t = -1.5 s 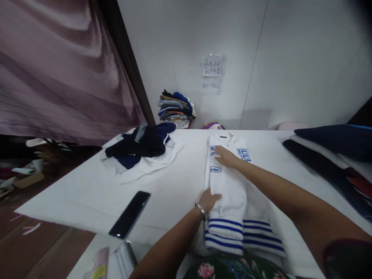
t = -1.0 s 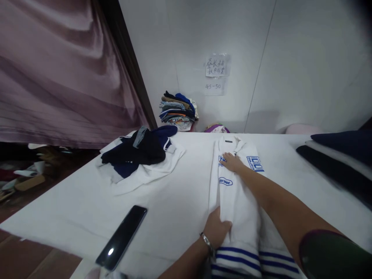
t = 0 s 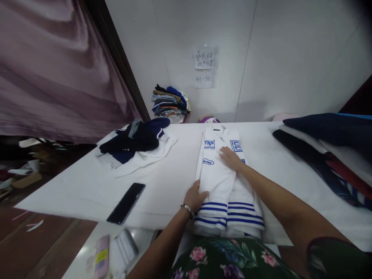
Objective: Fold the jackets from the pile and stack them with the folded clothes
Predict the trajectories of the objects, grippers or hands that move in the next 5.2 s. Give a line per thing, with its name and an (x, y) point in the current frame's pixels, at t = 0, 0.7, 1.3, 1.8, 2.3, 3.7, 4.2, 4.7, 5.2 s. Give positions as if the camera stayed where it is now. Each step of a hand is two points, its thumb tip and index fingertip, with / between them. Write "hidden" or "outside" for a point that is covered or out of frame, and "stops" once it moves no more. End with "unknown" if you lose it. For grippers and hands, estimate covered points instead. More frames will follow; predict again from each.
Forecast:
white jacket with blue stripes and patches: (226, 178) (226, 177) (202, 183) (203, 186) (229, 185) (233, 181) (235, 182) stops
left hand: (207, 192)/(202, 181) (204, 197)/(206, 191) (160, 191)/(160, 188) (159, 187)/(161, 185) (182, 157)/(184, 154) (193, 172)/(191, 165) (169, 167)/(168, 165) (176, 165)/(175, 164) (172, 158)/(172, 159)
right hand: (221, 155)/(221, 150) (236, 157)/(237, 155) (239, 159)/(235, 161) (249, 150)/(250, 147) (314, 203)/(322, 197) unknown

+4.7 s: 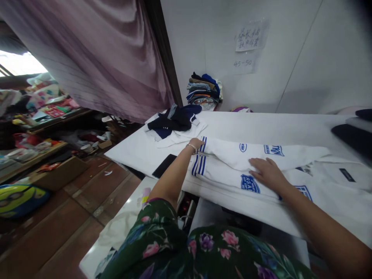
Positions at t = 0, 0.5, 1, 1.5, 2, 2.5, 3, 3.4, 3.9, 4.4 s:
left hand: (205, 145)/(204, 144) (202, 137)/(202, 139) (200, 146)/(198, 142) (199, 154)/(206, 149) (200, 151)/(203, 149) (211, 153)/(216, 146) (226, 162)/(224, 153) stops
right hand: (250, 171)/(247, 161) (249, 170)/(245, 158) (252, 167)/(247, 161) (255, 162)/(250, 160) (263, 160)/(259, 159) (254, 175)/(247, 164) (273, 163)/(271, 154) (295, 158)/(308, 157) (295, 146)/(307, 142) (292, 148)/(303, 147)

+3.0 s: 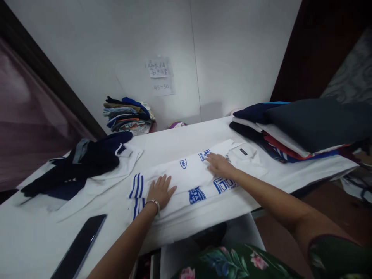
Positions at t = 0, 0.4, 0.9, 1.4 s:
right hand: (208, 168)/(205, 160) (220, 155)/(226, 151) (217, 146)/(221, 140) (215, 148)/(221, 145)

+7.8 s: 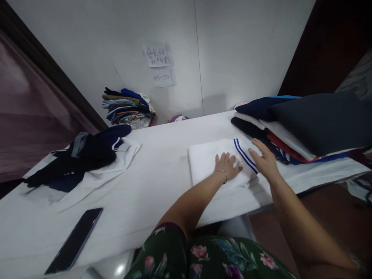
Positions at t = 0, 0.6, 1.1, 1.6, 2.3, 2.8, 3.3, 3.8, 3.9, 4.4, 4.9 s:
left hand: (242, 166)/(235, 156) (206, 150)/(202, 148) (206, 152)/(200, 148) (205, 154)/(199, 148) (214, 177)/(209, 164) unknown
right hand: (249, 150)/(250, 142) (233, 165)/(237, 156) (223, 151)/(225, 145) (226, 150)/(228, 145) (232, 161)/(234, 154) (225, 157)/(227, 148) (206, 161)/(206, 153) (222, 153)/(222, 146) (223, 151)/(223, 146) (236, 149)/(237, 145) (246, 155)/(254, 149)

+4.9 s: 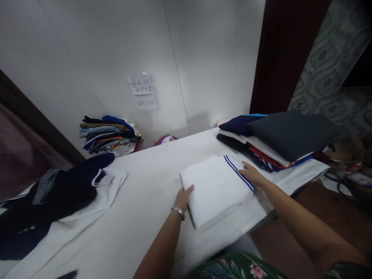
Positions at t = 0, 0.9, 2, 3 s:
white jacket with blue stripes and patches: (215, 187) (194, 192) (197, 192) (197, 192)
left hand: (192, 185)/(190, 186) (169, 196)/(160, 188) (188, 206)/(181, 194) (180, 196)/(173, 188)
right hand: (237, 169)/(242, 162) (214, 179)/(216, 167) (182, 195)/(180, 184) (192, 177)/(193, 170)

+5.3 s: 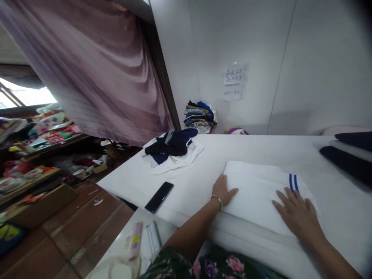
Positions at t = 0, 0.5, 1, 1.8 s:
left hand: (237, 189)/(226, 176) (230, 178)/(234, 185) (235, 180)/(239, 183) (234, 199)/(236, 199)
right hand: (276, 203)/(275, 192) (296, 206)/(305, 199) (318, 241)/(312, 232) (307, 217)/(287, 203)

